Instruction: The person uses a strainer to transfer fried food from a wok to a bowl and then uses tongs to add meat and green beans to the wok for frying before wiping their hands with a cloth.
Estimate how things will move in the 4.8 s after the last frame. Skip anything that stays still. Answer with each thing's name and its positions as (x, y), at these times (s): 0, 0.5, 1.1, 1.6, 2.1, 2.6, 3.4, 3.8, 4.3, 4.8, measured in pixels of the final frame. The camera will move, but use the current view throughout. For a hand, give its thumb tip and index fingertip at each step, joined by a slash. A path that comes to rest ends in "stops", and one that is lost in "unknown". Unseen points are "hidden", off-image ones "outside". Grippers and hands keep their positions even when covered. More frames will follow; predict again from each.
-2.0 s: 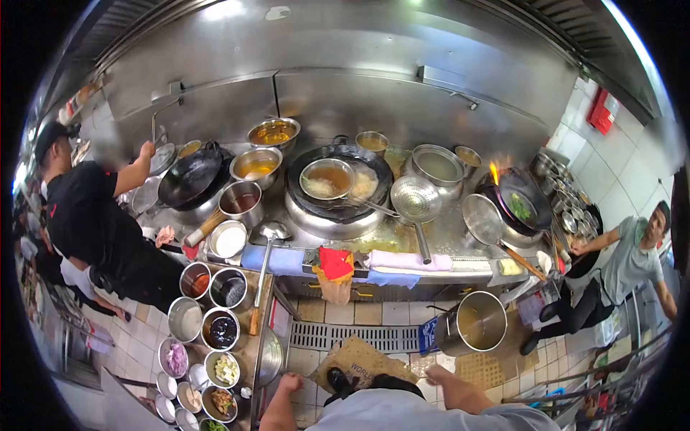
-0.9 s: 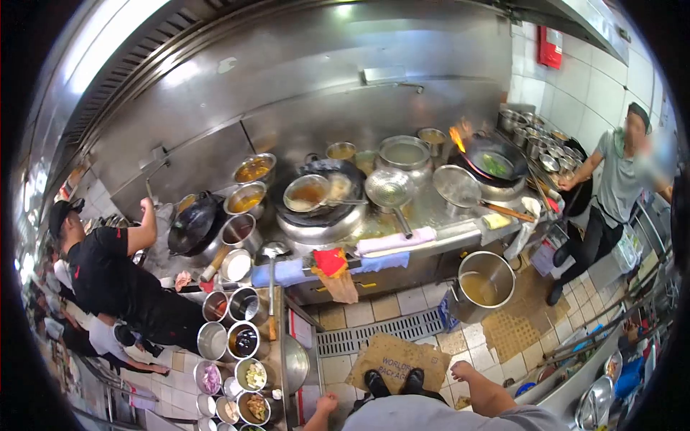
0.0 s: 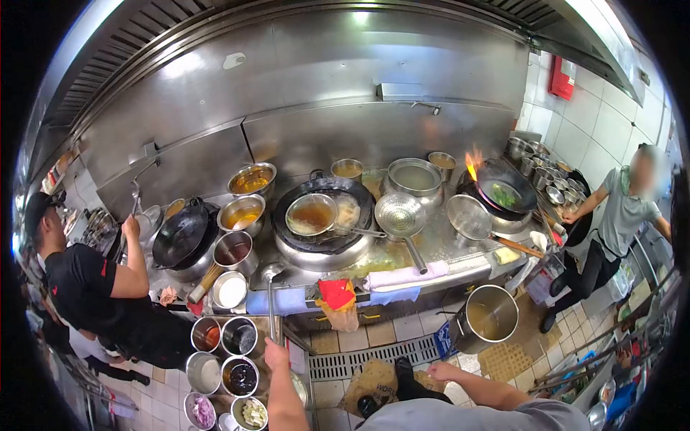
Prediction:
long steel ladle with wooden handle: (271, 304) (344, 230) (390, 177) (361, 214) (502, 271) hidden outside (406, 345) (296, 293) (268, 292)
wire mesh strainer with long handle: (313, 214) (313, 214) (311, 200) (328, 204) (467, 222) (402, 215) stops
bunch of green beans: hidden hidden (306, 195) (336, 198) (484, 233) (599, 429) hidden hidden hidden hidden
left hand: (280, 346)/(270, 338) (377, 255)/(385, 254) (363, 235)/(363, 234) (360, 240)/(361, 241) (421, 250)/(425, 247) (404, 360)/(401, 365) (467, 416)/(465, 419) (407, 388)/(406, 391) (319, 317)/(331, 319) (280, 340)/(267, 326)
right hand: (426, 374)/(427, 372) (413, 276)/(404, 269) (425, 226)/(421, 215) (386, 221)/(378, 224) (499, 320)/(496, 311) outside outside (438, 418)/(444, 415) (325, 329)/(324, 319) (435, 265)/(429, 267)

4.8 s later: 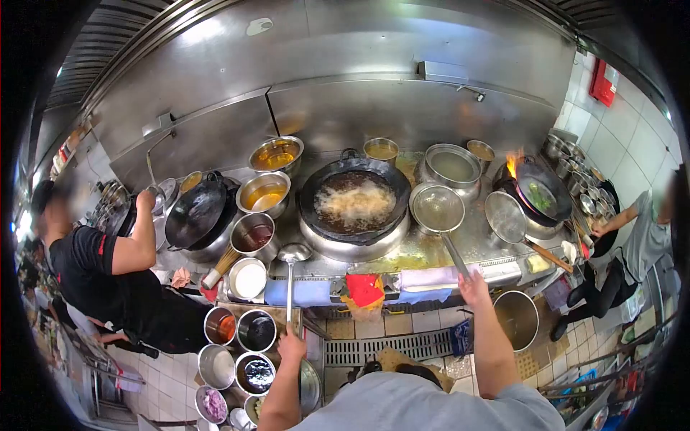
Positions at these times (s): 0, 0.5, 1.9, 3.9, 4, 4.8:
wire mesh strainer with long handle: (438, 209) (447, 189) (447, 207) (447, 207) (447, 207) hidden
left hand: (301, 337)/(287, 322) (367, 242)/(365, 238) (369, 234)/(365, 228) unknown
right hand: (471, 270)/(465, 272) (480, 253)/(485, 247) (472, 281)/(474, 272) unknown

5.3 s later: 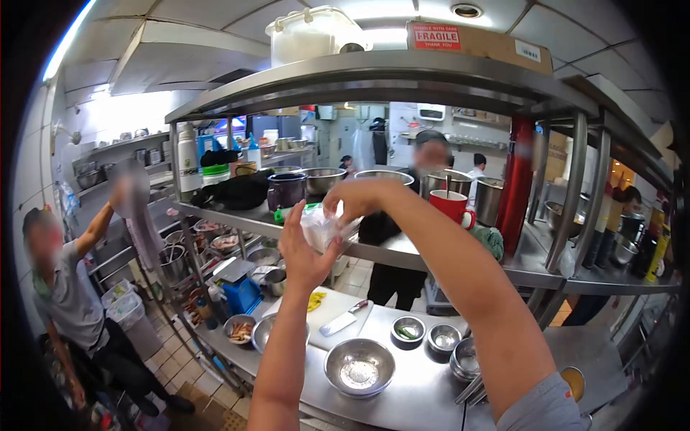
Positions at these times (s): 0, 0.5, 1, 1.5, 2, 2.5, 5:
plastic pack of paper towels: (322, 226) (333, 223) (330, 222) (306, 225) (309, 219) (332, 212) hidden
left hand: (335, 237)/(301, 203) (332, 237)/(298, 205) (334, 236)/(303, 205) (328, 227)/(309, 201) (324, 225)/(308, 203) (332, 226)/(306, 204) unknown
right hand: (342, 225)/(329, 215) (342, 206)/(343, 203) (347, 226)/(345, 220) (342, 229)/(338, 219) (334, 230)/(333, 219) (346, 188)/(346, 174) unknown

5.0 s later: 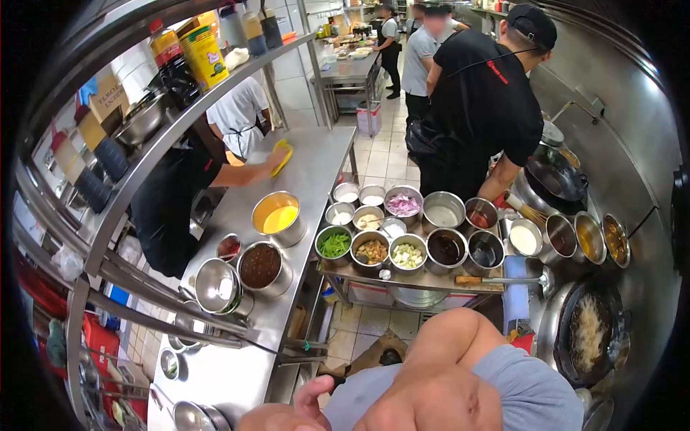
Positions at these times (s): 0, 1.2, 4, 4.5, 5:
white paper towel: hidden (348, 272) hidden hidden outside
left hand: outside (266, 267)/(285, 247) unknown
right hand: outside (417, 225)/(394, 215) unknown

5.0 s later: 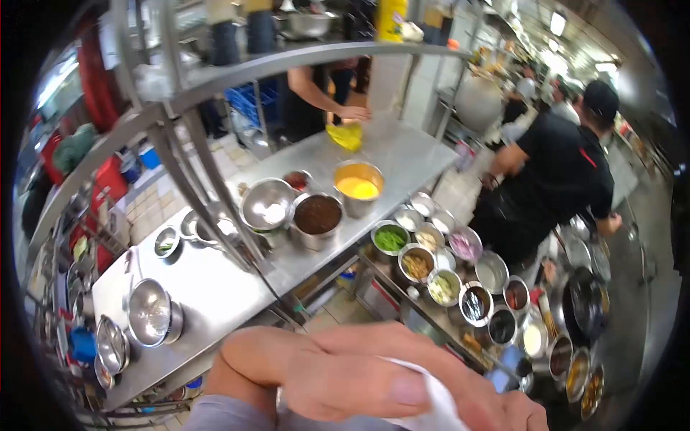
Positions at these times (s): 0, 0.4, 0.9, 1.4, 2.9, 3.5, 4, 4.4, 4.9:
white paper towel: (433, 401) (351, 398) outside (482, 415) hidden hidden hidden (489, 345) (487, 304)
left hand: (377, 420)/outside (323, 403)/(367, 402) outside outside unknown
right hand: outside outside outside (583, 422)/(578, 427) unknown

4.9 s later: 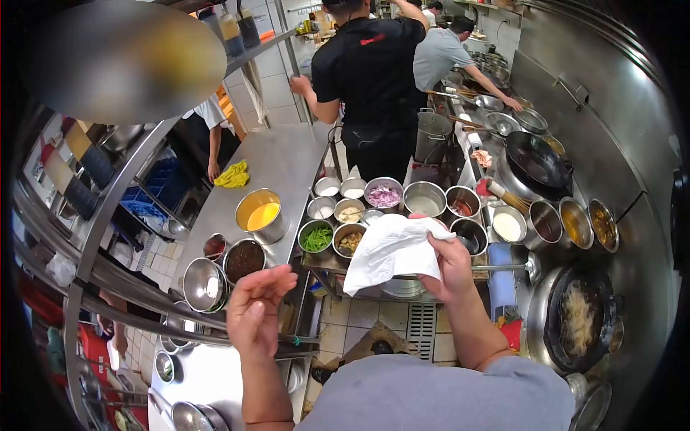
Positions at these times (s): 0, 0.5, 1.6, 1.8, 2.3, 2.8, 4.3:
white paper towel: (395, 253) (361, 282) (322, 279) (323, 274) (342, 286) (342, 283) (421, 317)
left hand: (258, 302)/(267, 266) (330, 281)/(327, 257) (296, 285)/(296, 270) (291, 285)/(294, 268) (315, 285)/(312, 270) (334, 289)/(339, 282) (418, 316)/(416, 318)
right hand: (430, 233)/(413, 215) (385, 266)/(368, 251) (342, 269)/(336, 270) (347, 264)/(339, 267) (358, 269)/(356, 256) (348, 306)/(343, 272) (419, 322)/(426, 317)

